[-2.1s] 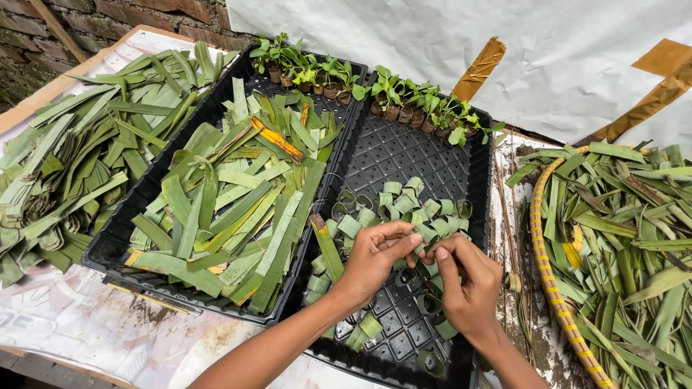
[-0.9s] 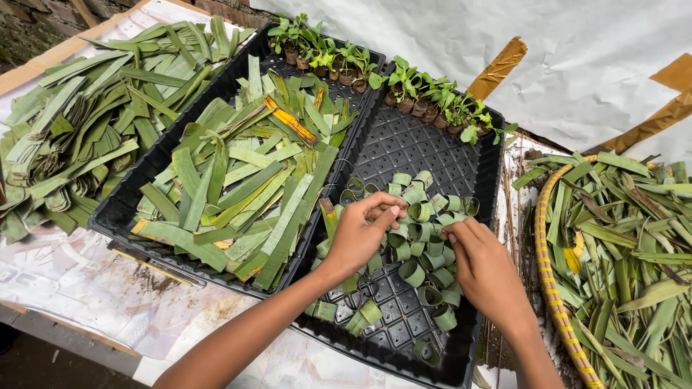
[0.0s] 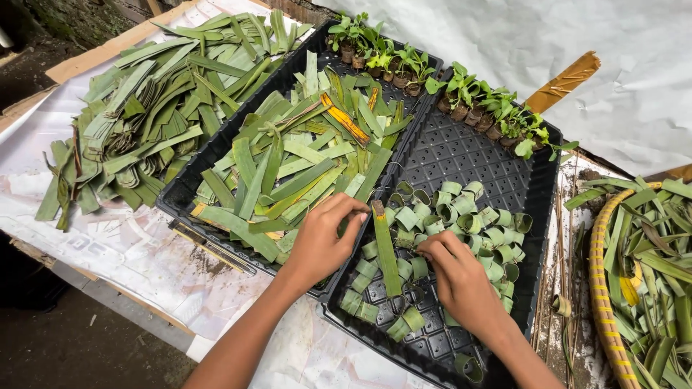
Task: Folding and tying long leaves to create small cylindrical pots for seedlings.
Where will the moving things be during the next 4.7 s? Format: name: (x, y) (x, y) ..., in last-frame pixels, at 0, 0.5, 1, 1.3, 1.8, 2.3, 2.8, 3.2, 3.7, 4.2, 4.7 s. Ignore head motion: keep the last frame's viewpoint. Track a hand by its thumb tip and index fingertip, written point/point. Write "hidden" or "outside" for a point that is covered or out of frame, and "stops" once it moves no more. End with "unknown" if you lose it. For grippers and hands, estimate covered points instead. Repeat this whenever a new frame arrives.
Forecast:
green leaf strip for a ring pot: hidden hidden hidden hidden (366, 177) (366, 177) (366, 177) (363, 180) (396, 214) (478, 233) (499, 229)
pale grey-green leaf strip: (340, 211) (340, 211) (340, 211) (340, 211) (340, 211) (339, 199) (303, 182) (298, 194) stops
left hand: (363, 215)/(368, 213) (370, 234)/(379, 227) (331, 217)/(331, 195) (306, 210)/(306, 188) (311, 203)/(313, 180) (331, 225)/(327, 209) (304, 195)/(297, 182) (344, 215)/(349, 184) (361, 213)/(369, 197) (477, 245)/(486, 244) (485, 232)/(486, 237)
right hand: (434, 255)/(420, 252) (391, 256)/(395, 249) (378, 206)/(380, 197) (368, 173)/(375, 157) (381, 173)/(394, 156) (393, 145)/(399, 140) (346, 193)/(347, 181) (376, 171)/(379, 171) (438, 183)/(438, 185) (514, 216)/(512, 216) (520, 230)/(508, 226)

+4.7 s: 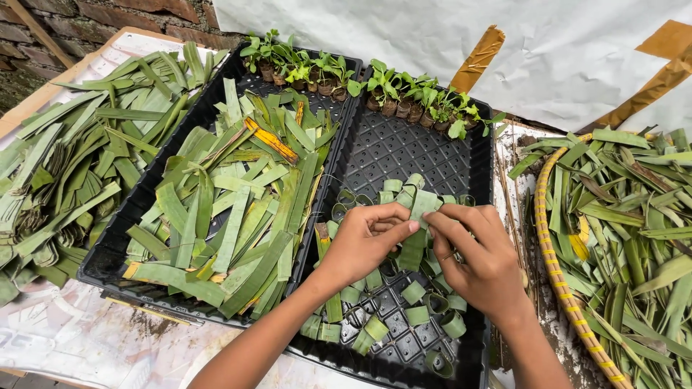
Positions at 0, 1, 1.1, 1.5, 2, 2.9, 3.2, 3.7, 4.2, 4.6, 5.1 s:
green leaf strip for a ring pot: (418, 225) (399, 217) (399, 217) (410, 223) (424, 218) (401, 207) (402, 208) (405, 210) (409, 213) (408, 214) (406, 219)
left hand: (413, 228)/(414, 232) (395, 215)/(408, 208) (394, 213)/(407, 204) (406, 222)/(415, 217) (398, 220)/(408, 216) (397, 211)/(399, 212) (397, 214)/(398, 214) (400, 219)/(401, 216) (403, 222)/(405, 220) (401, 211)/(407, 217) (402, 212)/(407, 224)
right hand: (437, 222)/(423, 221) (395, 260)/(403, 226) (404, 250)/(410, 230) (413, 238)/(414, 234) (418, 233)/(426, 232) (423, 228)/(414, 230) (421, 230)/(413, 227) (419, 230)/(416, 231) (415, 230)/(413, 240) (425, 227)/(422, 223) (424, 229)/(422, 230)

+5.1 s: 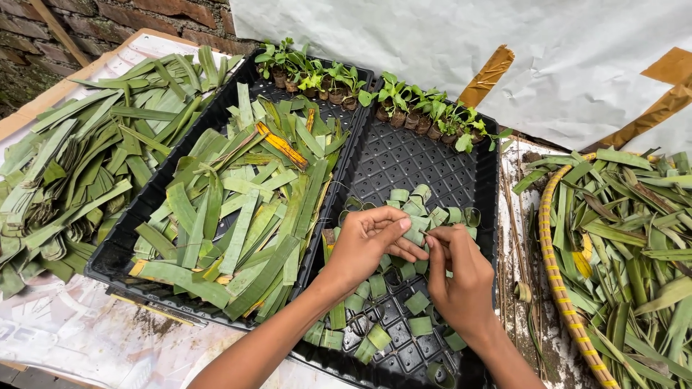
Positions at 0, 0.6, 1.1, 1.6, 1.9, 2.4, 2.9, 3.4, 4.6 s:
green leaf strip for a ring pot: (416, 229) (416, 231) (416, 229) (419, 234) (424, 232) (424, 231) (422, 232) (424, 228) (433, 231)
left hand: (413, 222)/(417, 234) (410, 225)/(416, 227) (408, 224)/(416, 229) (414, 228)/(418, 236) (416, 232)/(422, 234) (417, 225)/(424, 233) (417, 225)/(421, 235) (422, 237)/(424, 226) (431, 242)/(433, 238)

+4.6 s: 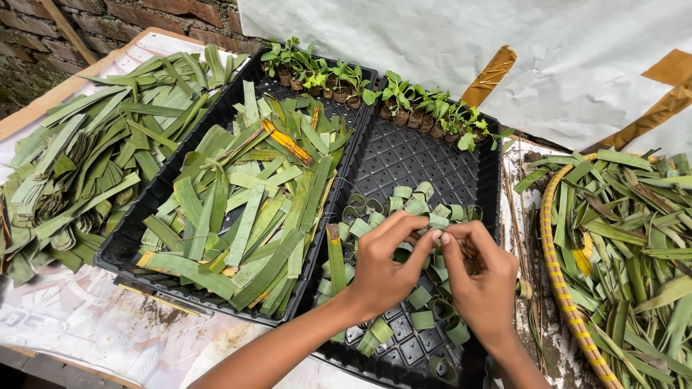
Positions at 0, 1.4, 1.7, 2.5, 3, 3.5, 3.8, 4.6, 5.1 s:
green leaf strip for a ring pot: (438, 224) (426, 256) hidden hidden hidden hidden hidden hidden hidden
dark green leaf strip for a ring pot: hidden hidden hidden hidden hidden (262, 228) (254, 226) (249, 232) (235, 250)
pale grey-green leaf strip: (244, 226) (244, 226) (244, 226) (244, 226) (262, 199) (238, 187) stops
left hand: (436, 234)/(437, 230) (393, 269)/(402, 259) (358, 271)/(369, 260) (251, 244)/(242, 219) (244, 224)/(251, 225) (257, 245)/(256, 224) (242, 239)/(243, 222) (228, 217)/(236, 215) (231, 234)/(235, 238)
right hand: (442, 237)/(438, 242) (442, 265)/(436, 269) (422, 264)/(412, 266) (500, 234)/(498, 236) (449, 216)/(459, 217) (287, 229)/(277, 222) (275, 225)/(262, 212) (269, 237)/(264, 229) (245, 259)/(249, 253)

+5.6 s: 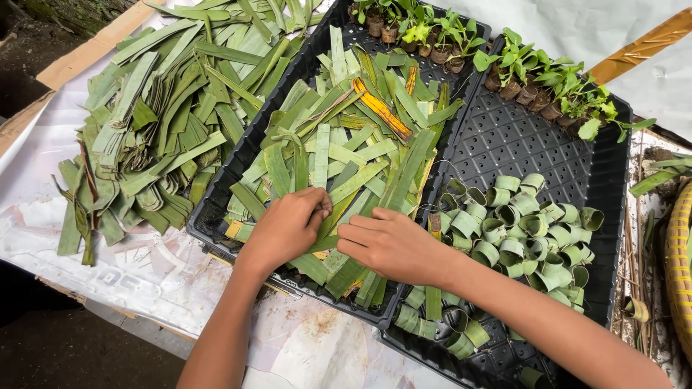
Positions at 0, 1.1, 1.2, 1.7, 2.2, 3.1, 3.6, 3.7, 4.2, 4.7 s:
dark green leaf strip for a ring pot: (328, 227) (368, 213) (368, 210) (445, 229) (572, 277) (577, 283) (565, 286) (564, 275) (558, 269) (575, 265)
left hand: (323, 213)/(323, 218) (360, 214)/(368, 213) (358, 212)/(364, 213) (435, 250)/(447, 215) (531, 277)/(549, 288) (578, 290)/(586, 276) (562, 274)/(581, 281) (541, 261)/(561, 259) (543, 267)/(561, 251) (568, 277)/(576, 267)
right hand: (352, 251)/(347, 246) (378, 210)/(377, 218) (379, 214)/(377, 221) (495, 221)/(485, 223) (607, 280)/(623, 246) (600, 289)/(590, 275) (587, 284)/(588, 271) (577, 284)/(574, 277) (556, 297)/(581, 274) (574, 280)/(574, 283)

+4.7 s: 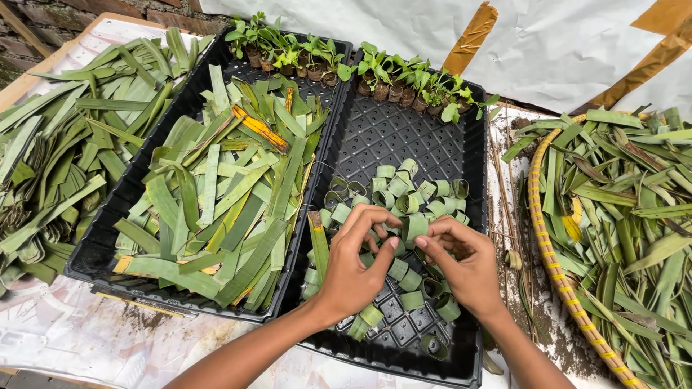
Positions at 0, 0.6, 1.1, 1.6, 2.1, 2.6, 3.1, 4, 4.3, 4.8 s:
dark green leaf strip for a ring pot: (416, 228) (422, 235) (445, 243) (442, 245) (416, 197) (433, 188) (445, 210) (440, 213) (443, 215) (479, 227)
long thin brown stick: hidden hidden hidden hidden (502, 243) (505, 271) (509, 262) (530, 282) (603, 319) (543, 312)
left hand: (396, 238)/(400, 228) (413, 245)/(414, 241) (436, 250)/(439, 248) (434, 251)/(435, 249) (412, 207)/(410, 205) (428, 196)/(428, 193) (441, 215)/(439, 213) (437, 219)/(433, 217) (439, 220)/(437, 217) (472, 237)/(472, 231)
right hand: (418, 241)/(420, 244) (424, 242)/(423, 246) (494, 275)/(502, 279) (500, 272)/(507, 275) (533, 317)/(531, 314) (540, 330)/(538, 329) (508, 301)/(520, 314) (552, 318)/(557, 318) outside (609, 344)/(628, 340)

